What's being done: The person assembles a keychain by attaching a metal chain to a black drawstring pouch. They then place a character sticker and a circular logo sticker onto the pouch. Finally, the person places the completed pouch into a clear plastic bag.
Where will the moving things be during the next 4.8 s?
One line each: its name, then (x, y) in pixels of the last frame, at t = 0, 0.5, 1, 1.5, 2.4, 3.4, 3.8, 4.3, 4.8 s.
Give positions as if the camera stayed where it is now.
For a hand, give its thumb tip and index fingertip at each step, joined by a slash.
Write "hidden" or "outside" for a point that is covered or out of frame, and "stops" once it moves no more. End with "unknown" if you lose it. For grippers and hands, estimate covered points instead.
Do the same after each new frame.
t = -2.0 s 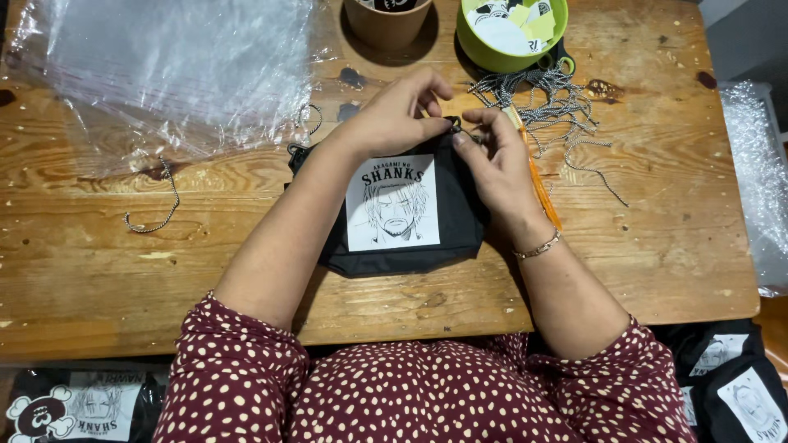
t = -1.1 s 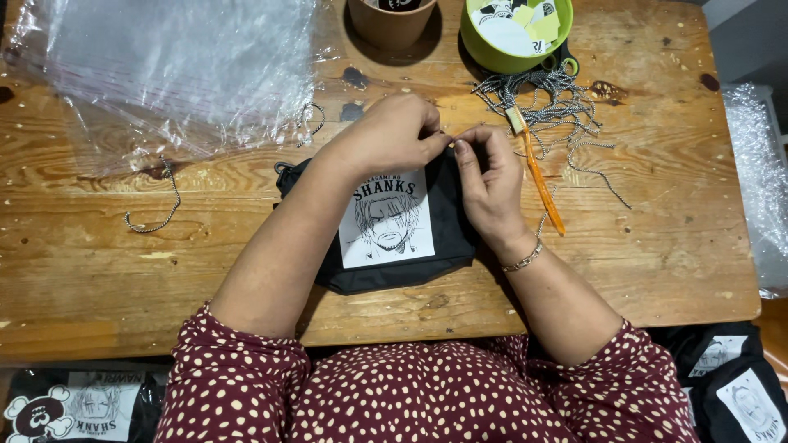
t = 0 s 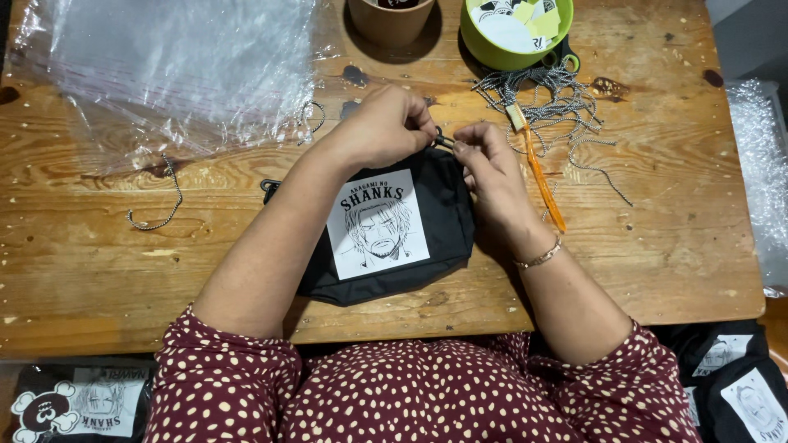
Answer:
black pouch with Shanks print: (376, 225) (369, 228) (370, 232) (371, 232) (377, 250) (410, 207) (409, 195) stops
left hand: (423, 135)/(431, 140) (412, 139)/(412, 149) (421, 156)/(408, 164) (423, 143)/(407, 150) (398, 163)/(385, 164) (410, 204)/(406, 156) (410, 196)/(418, 145) (407, 193)/(403, 137) (390, 175)/(393, 139)
right hand: (460, 147)/(457, 135) (432, 165)/(451, 144) (424, 174)/(441, 150) (431, 169)/(447, 146) (432, 183)/(440, 172) (411, 196)/(420, 149) (403, 193)/(413, 146) (406, 196)/(410, 160) (397, 202)/(405, 153)

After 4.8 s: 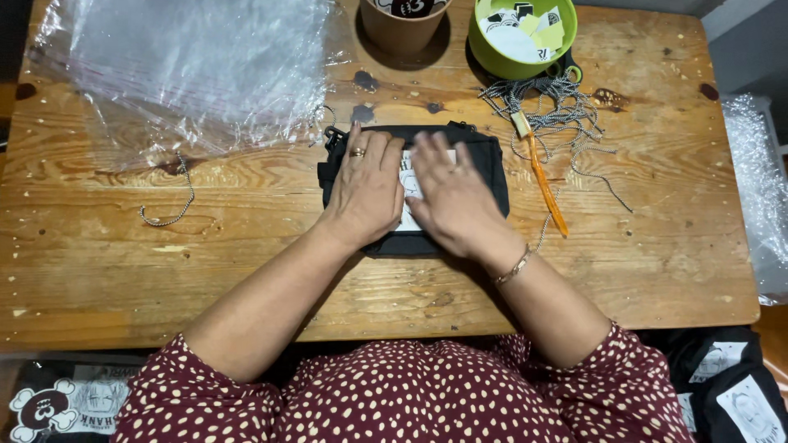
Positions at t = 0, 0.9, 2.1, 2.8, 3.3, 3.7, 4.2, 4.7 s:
left hand: (399, 177)/(403, 142) (415, 175)/(399, 124) (411, 215)/(403, 143) (424, 194)/(391, 142) (432, 187)/(390, 136) (430, 192)/(406, 145) (422, 192)/(407, 141) (416, 195)/(399, 145)
right hand: (405, 203)/(413, 156) (392, 230)/(394, 179) (393, 206)/(416, 153) (421, 186)/(453, 134) (422, 187)/(455, 134) (432, 172)/(440, 133) (423, 180)/(441, 142) (415, 199)/(414, 163)

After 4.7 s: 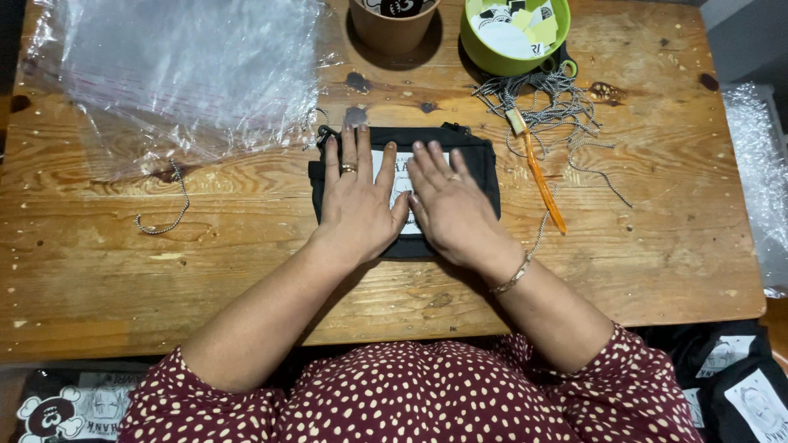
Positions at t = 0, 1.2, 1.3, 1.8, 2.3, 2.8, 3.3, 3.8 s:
left hand: (410, 197)/(392, 147) (403, 208)/(388, 153) (401, 210)/(388, 154) (405, 208)/(393, 153) (411, 207)/(400, 150) (408, 198)/(398, 147) (401, 197)/(397, 146) (401, 202)/(396, 147)
right hand: (409, 201)/(407, 164) (411, 189)/(413, 144) (392, 214)/(399, 170) (419, 180)/(441, 137) (412, 192)/(428, 142) (406, 204)/(400, 155) (404, 208)/(402, 165) (438, 169)/(435, 135)

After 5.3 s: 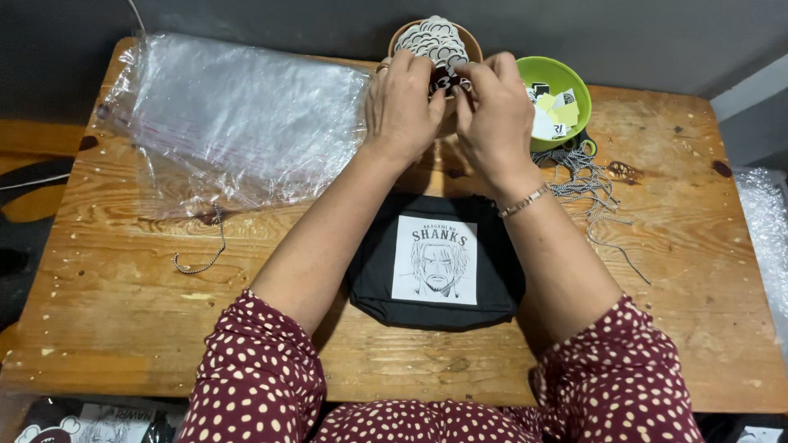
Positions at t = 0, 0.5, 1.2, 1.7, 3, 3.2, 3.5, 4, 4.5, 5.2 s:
skull and crossbones tag: (446, 81) (442, 71) (444, 69) (475, 119) (455, 229) (454, 252) (445, 240) (445, 244) stops
left hand: (442, 90)/(428, 76) (428, 86)/(425, 62) (432, 72)/(425, 44) (469, 96)/(464, 95) (459, 221)/(459, 204) (464, 242)/(466, 221) (448, 219)/(447, 210) (447, 222)/(449, 216) stops
right hand: (459, 88)/(457, 67) (440, 81)/(460, 58) (453, 52)/(468, 48) (500, 106)/(509, 107) (482, 219)/(479, 213) (471, 238)/(471, 224) (468, 246)/(473, 219) (461, 230)/(466, 212) (517, 179)/(519, 173) (527, 174)/(526, 169)

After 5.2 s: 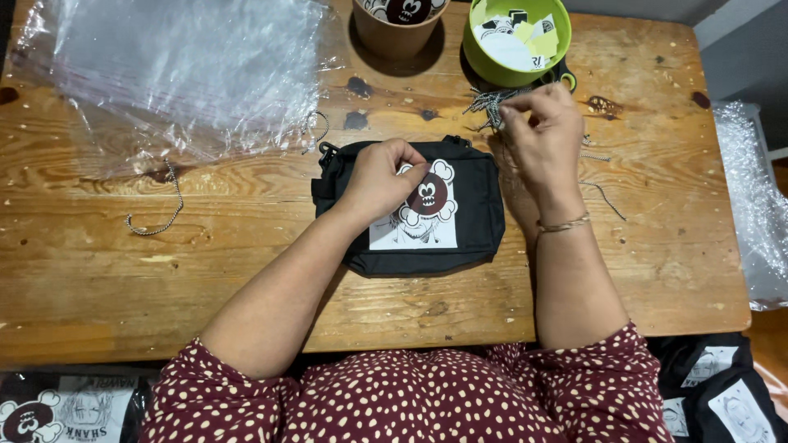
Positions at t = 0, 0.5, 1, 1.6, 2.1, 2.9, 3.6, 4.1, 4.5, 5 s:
skull and crossbones tag: (427, 193) (429, 182) (427, 181) (426, 189) (437, 195) (446, 196) (438, 189) stops
metal ball chain: (500, 127) (478, 185) (435, 161) (431, 165) (436, 166) (447, 166) stops
left hand: (421, 168)/(423, 164) (423, 160)/(424, 154) (417, 160)/(424, 150) (429, 171)/(430, 158) (433, 174)/(439, 141) (439, 171)/(441, 170) (444, 165)/(445, 163) stops
right hand: (504, 111)/(503, 106) (479, 149)/(470, 140) (441, 166)/(441, 164) (438, 168)/(443, 166) (443, 169)/(441, 162) (448, 168)/(454, 158) (443, 172)/(447, 157) (450, 166)/(449, 158) stops

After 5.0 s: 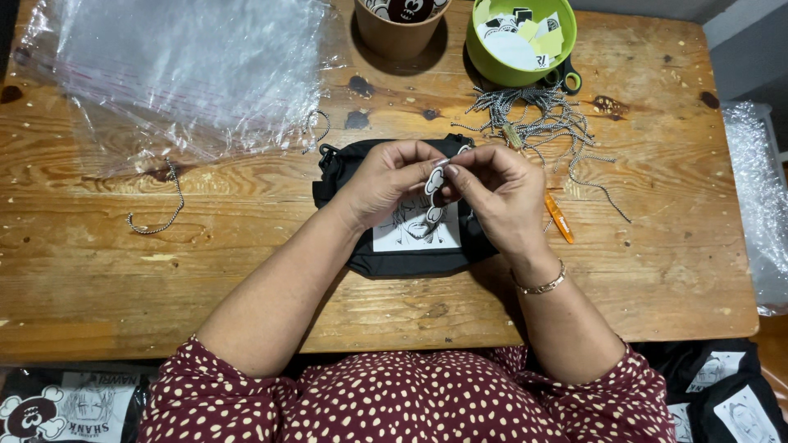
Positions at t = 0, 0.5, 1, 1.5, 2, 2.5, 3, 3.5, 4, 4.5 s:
metal ball chain: (446, 164) (449, 161) (447, 159) (444, 157) (448, 161) (448, 161) (446, 161) (445, 164) (445, 166) (470, 212)
left hand: (447, 165)/(447, 162) (452, 179)/(455, 157) (438, 169)/(444, 150) (434, 167)/(440, 149) (442, 172)/(448, 155) (445, 175)/(450, 148) (440, 156)/(448, 144) (445, 169)/(447, 166) (450, 169)/(450, 167) (447, 176)/(449, 177)

